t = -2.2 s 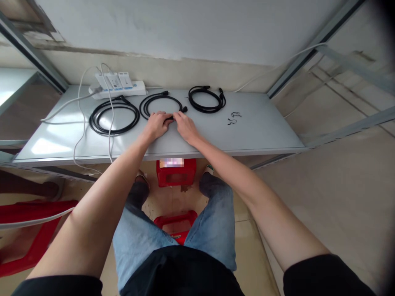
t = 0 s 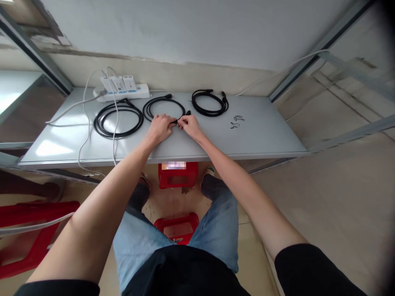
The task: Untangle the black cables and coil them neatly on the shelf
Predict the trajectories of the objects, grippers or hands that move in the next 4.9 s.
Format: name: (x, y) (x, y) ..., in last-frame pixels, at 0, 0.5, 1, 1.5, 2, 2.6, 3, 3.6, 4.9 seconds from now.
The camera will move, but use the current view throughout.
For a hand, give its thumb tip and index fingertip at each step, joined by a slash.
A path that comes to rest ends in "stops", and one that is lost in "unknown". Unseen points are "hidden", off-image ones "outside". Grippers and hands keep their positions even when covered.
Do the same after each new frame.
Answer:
right hand: (178, 121)/(178, 126) (177, 123)/(175, 126) (178, 122)/(174, 124) (178, 123)/(172, 122) (177, 123)/(172, 122) (174, 120)/(173, 121) (172, 120)/(173, 122) (168, 122)/(177, 124) (168, 122)/(174, 127)

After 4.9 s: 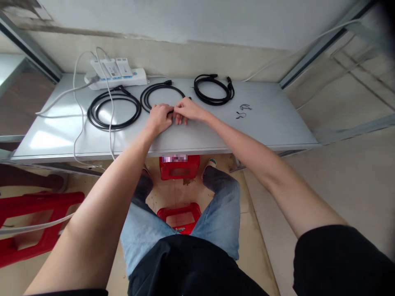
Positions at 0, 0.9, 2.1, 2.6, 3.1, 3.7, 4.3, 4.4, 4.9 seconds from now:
right hand: (167, 111)/(174, 118) (173, 111)/(175, 114) (179, 113)/(179, 111) (174, 110)/(175, 107) (172, 111)/(178, 108) (180, 113)/(178, 116) (179, 113)/(178, 119) (178, 111)/(178, 118) (177, 109)/(177, 109)

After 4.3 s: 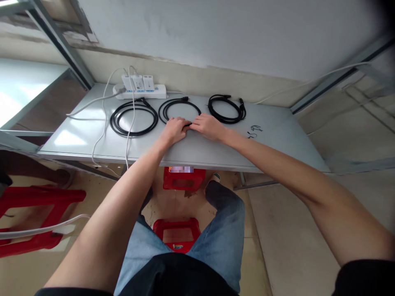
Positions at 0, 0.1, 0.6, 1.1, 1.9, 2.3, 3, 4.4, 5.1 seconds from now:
coiled black cable: (180, 113) (180, 113) (180, 113) (180, 110) (191, 114) (190, 121) (188, 120) (184, 119) (185, 119)
left hand: (187, 127)/(191, 127) (188, 127)/(191, 128) (188, 127)/(191, 127) (187, 125)/(188, 124) (167, 104)/(169, 125) (174, 116)/(173, 125) (193, 138)/(190, 137) (191, 134)/(191, 138) (194, 133)/(190, 136)
right hand: (193, 128)/(191, 133) (193, 125)/(191, 132) (191, 124)/(191, 123) (192, 130)/(200, 128) (209, 124)/(210, 120) (208, 125)/(206, 130) (223, 121)/(212, 132) (197, 122)/(193, 124) (200, 122)/(192, 125)

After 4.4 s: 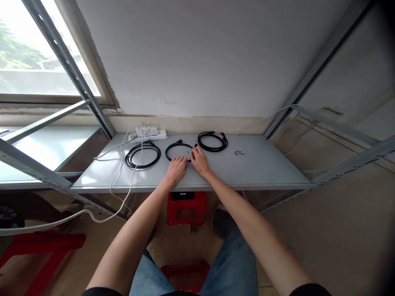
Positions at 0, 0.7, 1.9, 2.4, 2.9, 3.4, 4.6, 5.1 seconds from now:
right hand: (190, 153)/(188, 155) (192, 153)/(187, 156) (191, 153)/(188, 156) (189, 155)/(188, 155) (189, 156)/(186, 159) stops

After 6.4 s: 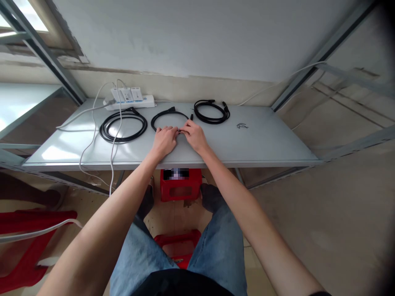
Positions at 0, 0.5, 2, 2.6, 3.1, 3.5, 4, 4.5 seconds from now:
left hand: (175, 133)/(178, 136) (180, 134)/(180, 134) (179, 134)/(179, 136) (176, 132)/(178, 134) (173, 134)/(181, 134) (171, 137)/(182, 130) stops
right hand: (181, 129)/(176, 133) (182, 128)/(180, 130) (179, 130)/(179, 124) (176, 137)/(176, 133) (174, 135)/(175, 134) (176, 137)/(174, 135) (172, 135)/(175, 135) (177, 134)/(176, 134)

